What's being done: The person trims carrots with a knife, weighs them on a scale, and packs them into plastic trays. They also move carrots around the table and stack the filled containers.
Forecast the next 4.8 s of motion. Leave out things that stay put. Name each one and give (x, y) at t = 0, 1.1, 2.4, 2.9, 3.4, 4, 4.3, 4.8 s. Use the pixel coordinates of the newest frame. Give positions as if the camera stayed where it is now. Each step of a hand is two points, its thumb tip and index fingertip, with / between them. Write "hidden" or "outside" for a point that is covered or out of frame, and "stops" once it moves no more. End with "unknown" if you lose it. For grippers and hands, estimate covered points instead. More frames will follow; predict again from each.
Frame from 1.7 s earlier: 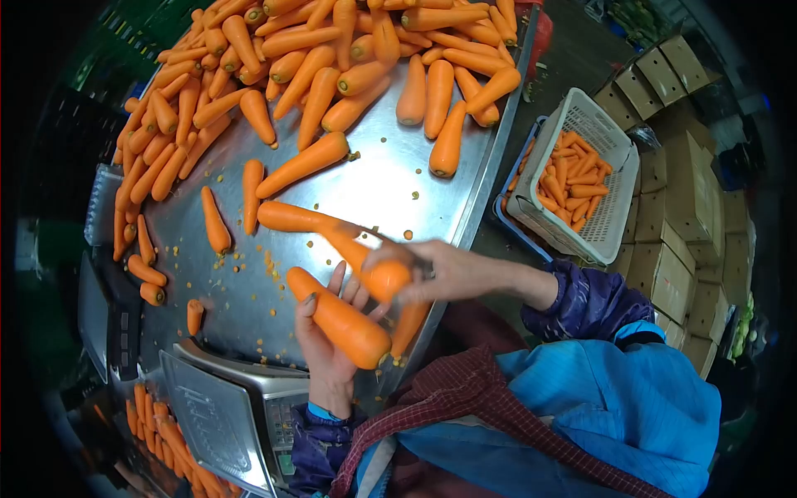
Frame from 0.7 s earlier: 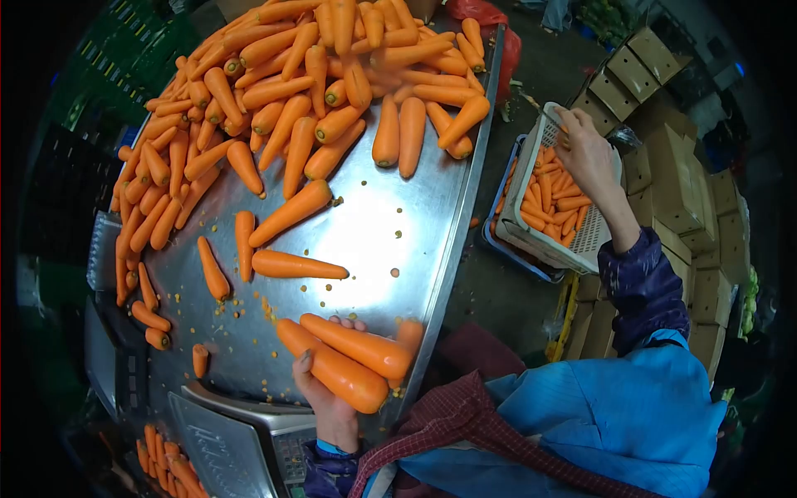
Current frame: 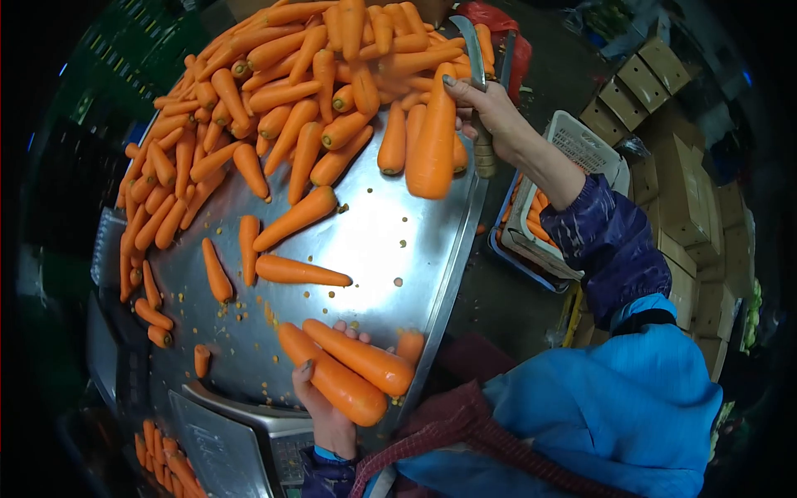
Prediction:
curved knife: (478, 90) (292, 387) (316, 357) (280, 451) outside (244, 372) (259, 404) (222, 424)
thick carrot: (334, 376) (292, 446) (246, 454) (247, 461) (255, 450) (260, 458) (244, 483) outside
medium carrot: (361, 357) (267, 425) (241, 418) (237, 431) (248, 423) (254, 432) (241, 465) outside
long carrot: (432, 137) (228, 408) (263, 403) (254, 420) (242, 429) (228, 439) (221, 443) (203, 444)
left hand: (309, 364)/(338, 326) (312, 448)/(261, 418) (207, 446)/(225, 403) (211, 460)/(223, 422) (222, 451)/(237, 421) (218, 459)/(228, 418) (221, 490)/(213, 443) outside/(196, 479)
right hand: (444, 82)/(446, 99) (292, 397)/(282, 393) (330, 353)/(314, 356) (285, 451)/(259, 445) (256, 480)/(248, 479) (238, 398)/(258, 377) (239, 426)/(261, 406) (217, 445)/(224, 419)

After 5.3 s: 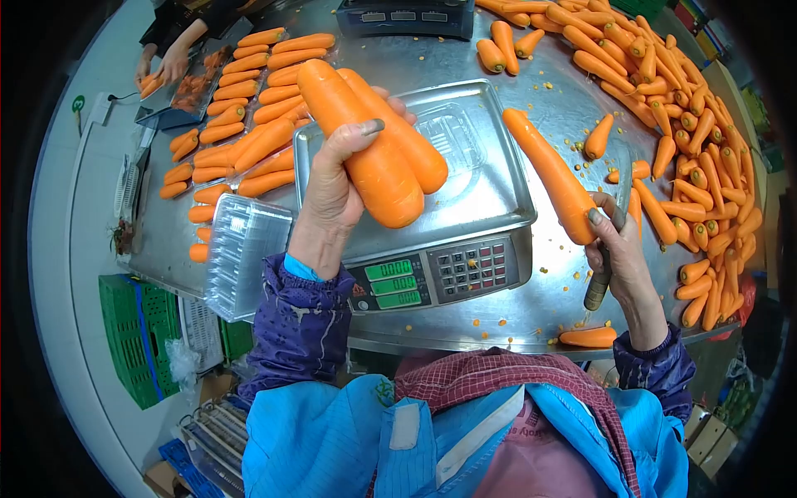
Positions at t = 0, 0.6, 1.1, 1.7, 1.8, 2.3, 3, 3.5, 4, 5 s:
curved knife: (615, 218) (604, 206) (489, 109) (409, 192) (415, 206) (446, 224) (432, 137) (427, 108) (515, 52) (496, 98)
thick carrot: (361, 144) (395, 160) (343, 163) (329, 210) (331, 209) (335, 219) (262, 193) (383, 188) (375, 169) (383, 178)
medium carrot: (398, 132) (400, 139) (387, 168) stops
long carrot: (554, 177) (540, 168) (418, 116) (384, 145) (384, 145) (384, 145) (384, 145) (386, 129) (426, 89) (411, 143)
left hand: (369, 127)/(383, 94) (409, 178)/(398, 137) (361, 188)/(355, 153) (280, 178)/(302, 167) (280, 183)/(304, 161) (282, 214)/(307, 158) (256, 168)/(248, 153) (407, 209)/(403, 158) (378, 190)/(346, 134) (313, 179)/(303, 152)
right hand: (592, 210)/(583, 204) (577, 199)/(572, 193) (458, 132)/(461, 108) (367, 233)/(380, 205) (372, 239)/(381, 213) (399, 271)/(399, 228) (442, 169)/(446, 149) (426, 135)/(418, 106) (470, 68)/(479, 59) (476, 123)/(475, 99)

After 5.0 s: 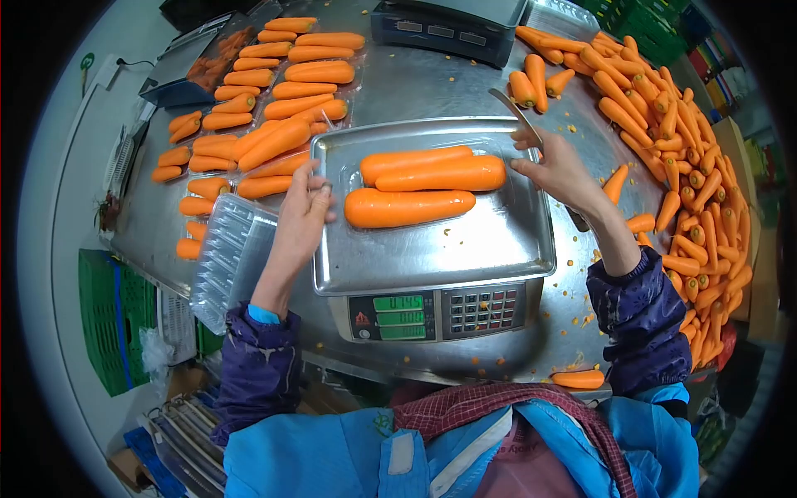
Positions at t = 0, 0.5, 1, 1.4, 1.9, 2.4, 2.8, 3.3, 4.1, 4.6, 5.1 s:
curved knife: (538, 143) (500, 113) (367, 70) (404, 58) (564, 238) (589, 348) (583, 344) (568, 339) (555, 349) (540, 346) (529, 345)
thick carrot: (408, 207) (371, 162) (290, 104) (281, 99) hidden hidden hidden hidden hidden hidden hidden
medium carrot: (411, 162) (362, 114) (295, 75) (297, 70) hidden hidden hidden hidden hidden hidden hidden
long carrot: (442, 174) (408, 131) (310, 83) (300, 80) hidden hidden hidden hidden hidden hidden hidden
clear plastic tray: (421, 187) (389, 142) (301, 91) (294, 88) hidden hidden hidden hidden hidden hidden hidden
left hand: (332, 197)/(323, 164) (305, 166)/(308, 154) (248, 108)/(257, 105) (226, 123)/(226, 114) (232, 282)/(226, 289) (232, 278)/(222, 280) (235, 279)/(228, 286) (237, 297)/(231, 299) (231, 295)/(229, 296) stops
right hand: (514, 166)/(515, 139) (480, 135)/(481, 126) (353, 85)/(359, 80) (382, 76)/(388, 68) (542, 258)/(533, 243) (572, 350)/(562, 343) (562, 352)/(554, 348) (549, 348)/(544, 344) (536, 358)/(530, 353) (519, 356)/(514, 350) (510, 354)/(506, 348)

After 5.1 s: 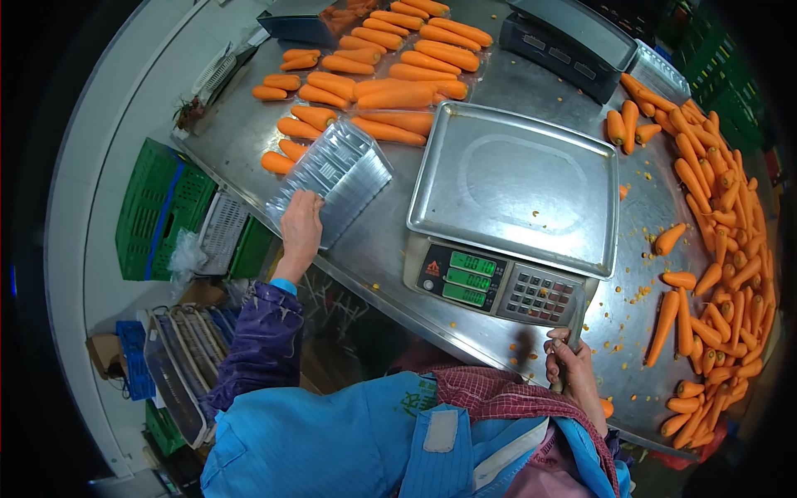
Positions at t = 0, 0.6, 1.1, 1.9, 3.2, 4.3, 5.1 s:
curved knife: (573, 339) (559, 330) (567, 340) (666, 340) (674, 370) (669, 374) (673, 355)
clear plastic tray: hidden hidden (332, 179) (577, 262) (584, 349) (581, 347) (576, 333)
clear plastic tray: hidden hidden (331, 179) (588, 270) (597, 356) (596, 355) (581, 336)
stack of clear plastic trays: (331, 182) (332, 182) (336, 182) (344, 192) stops
left hand: (319, 201)/(315, 202) (321, 203)/(318, 203) (294, 185)/(293, 185) (632, 258)/(640, 218) (669, 338)/(668, 296) (660, 339)/(668, 293) (658, 332)/(668, 288)
right hand: (554, 341)/(552, 336) (542, 331)/(538, 327) (548, 341)/(546, 336) (629, 345)/(624, 338) (653, 376)/(639, 385) (646, 384)/(633, 384) (656, 365)/(643, 376)

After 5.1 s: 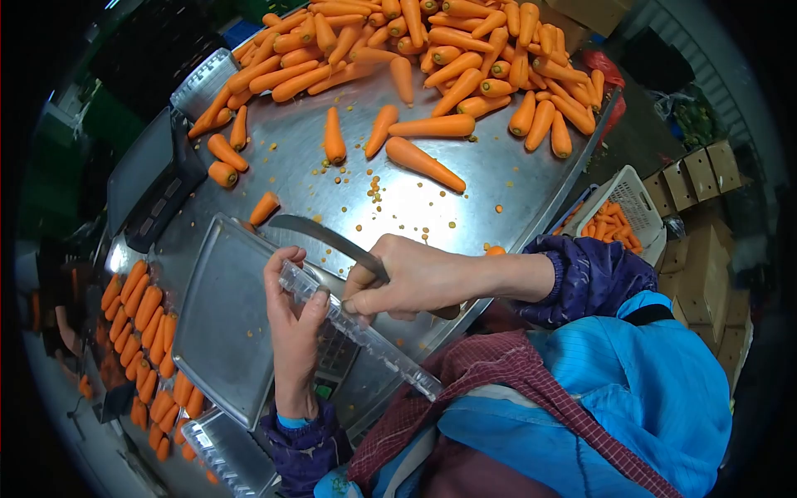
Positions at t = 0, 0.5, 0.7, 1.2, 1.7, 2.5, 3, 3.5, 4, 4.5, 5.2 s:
curved knife: (367, 261) (381, 246) (424, 183) (439, 244) (472, 162) (466, 123) (493, 166) (466, 190) (413, 231) (343, 238) (346, 179)
long tapered carrot: (423, 164) (423, 164) (423, 164) (423, 164) (424, 158) (405, 193) (402, 193) (360, 243) (275, 303) (237, 319) (293, 329)
long tapered carrot: (433, 127) (433, 127) (433, 127) (433, 127) (433, 127) (429, 137) (431, 164) (397, 209) (251, 269) (222, 291) (283, 288)
clear plastic tray: (356, 330) (375, 314) (343, 335) (227, 308) stops
clear plastic tray: (359, 327) (378, 311) (343, 233) (386, 239) (385, 254) stops
left hand: (323, 293)/(295, 248) (348, 270)/(318, 229) (285, 288)/(266, 252) (203, 378)/(195, 375) (286, 270)/(274, 250) (406, 175)/(408, 178) (369, 158)/(404, 138) (314, 217)/(363, 186) (301, 311)/(244, 264) (252, 335)/(207, 291) (318, 345)/(281, 280)
right hand: (359, 309)/(375, 320) (382, 290)/(388, 288) (403, 235)/(408, 237) (440, 244)/(439, 233) (453, 172)/(447, 174) (456, 143)/(455, 136) (478, 139)/(457, 178) (452, 177)/(428, 224) (387, 250)/(387, 262) (327, 265)/(323, 254) (354, 179)/(338, 168)

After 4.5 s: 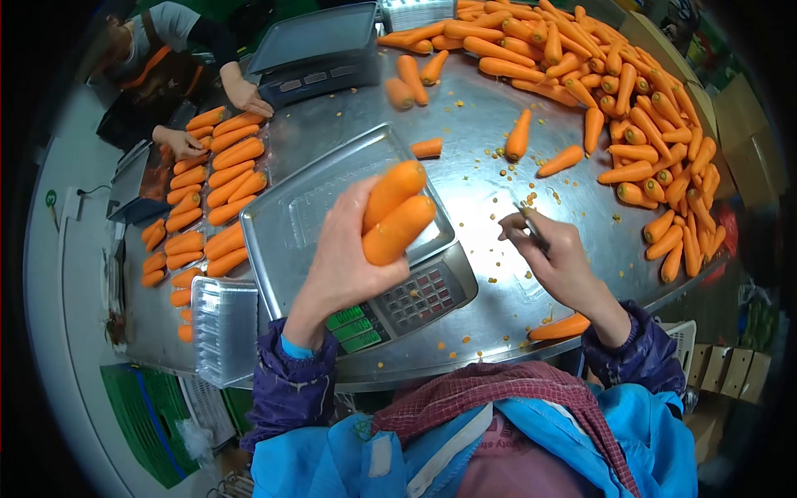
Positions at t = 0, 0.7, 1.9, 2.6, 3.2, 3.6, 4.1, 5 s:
curved knife: (536, 232) (556, 187) (516, 218) (503, 232) (506, 223) (482, 224) (510, 234) (514, 221)
long tapered carrot: (400, 230) (465, 276) (328, 224) (286, 217) (337, 217) (340, 219) (334, 204) (240, 181)
long tapered carrot: (392, 193) (467, 235) (333, 192) (333, 192) (333, 192) (334, 189) (327, 179) (227, 178)
clear plastic tray: (326, 209) (326, 209) (326, 209) (326, 209) (326, 209) (339, 208) (333, 197) (244, 182)
left hand: (401, 254)/(386, 183) (475, 305)/(475, 229) (244, 227)/(243, 223) (279, 228)/(257, 206) (347, 241)/(334, 163) (330, 246)/(338, 171) (324, 231)/(327, 166) (240, 220)/(224, 180)
right hand: (508, 243)/(505, 231) (560, 192)/(557, 175) (501, 241)/(494, 236) (489, 249)/(481, 237) (489, 243)/(483, 235) (465, 243)/(459, 236) (492, 249)/(487, 244) (497, 237)/(490, 236)

